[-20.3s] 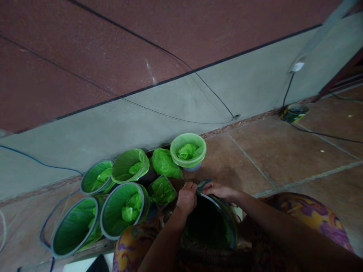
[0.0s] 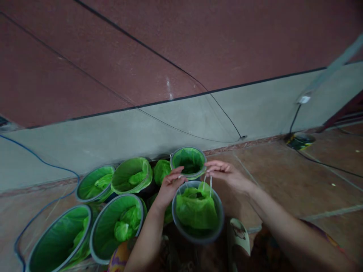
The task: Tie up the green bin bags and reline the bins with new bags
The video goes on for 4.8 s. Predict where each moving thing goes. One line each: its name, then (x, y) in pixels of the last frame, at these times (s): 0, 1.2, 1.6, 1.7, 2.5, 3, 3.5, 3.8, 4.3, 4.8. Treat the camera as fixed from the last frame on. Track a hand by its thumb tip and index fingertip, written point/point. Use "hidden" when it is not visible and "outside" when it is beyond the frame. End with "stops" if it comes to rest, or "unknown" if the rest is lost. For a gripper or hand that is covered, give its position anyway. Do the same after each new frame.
left hand: (184, 179)/(188, 181) (195, 174)/(196, 186) (188, 172)/(193, 176) (191, 174)/(194, 179) (192, 183)/(197, 181) (175, 183)/(174, 187) (185, 173)/(183, 182) (193, 175)/(192, 183) (201, 190)/(202, 191) (203, 195)/(201, 200)

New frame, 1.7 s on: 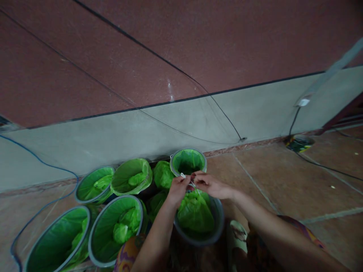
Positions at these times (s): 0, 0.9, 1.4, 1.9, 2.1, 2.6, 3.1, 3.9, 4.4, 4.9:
left hand: (192, 176)/(195, 181) (193, 185)/(197, 183) (175, 185)/(174, 188) (186, 174)/(184, 184) (194, 177)/(193, 185) (202, 191)/(203, 193) (204, 197)/(201, 202) (196, 192)/(198, 191) (194, 190)/(198, 188) (197, 188)/(196, 187)
right hand: (195, 186)/(197, 189) (194, 183)/(192, 186) (212, 184)/(212, 186) (194, 178)/(197, 182) (189, 196)/(190, 193) (192, 179)/(196, 188) (191, 180)/(190, 182) (200, 196)/(202, 202) (201, 190)/(199, 194) (196, 188)/(197, 193)

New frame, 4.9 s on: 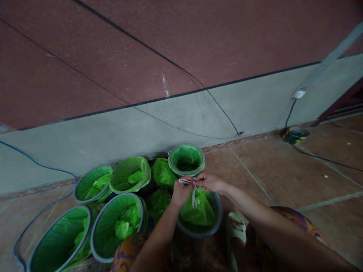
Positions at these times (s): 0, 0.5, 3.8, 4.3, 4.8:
green bin bag with white drawstring: (197, 208) (197, 207) (128, 176) stops
crumpled green bin bag: (159, 202) (159, 202) (159, 202) (157, 203) (141, 190)
left hand: (195, 183)/(194, 182) (188, 190)/(191, 190) (109, 182)/(109, 180) (109, 181)/(110, 179) (114, 180)/(116, 178)
right hand: (194, 183)/(195, 188) (205, 186)/(204, 187) unknown

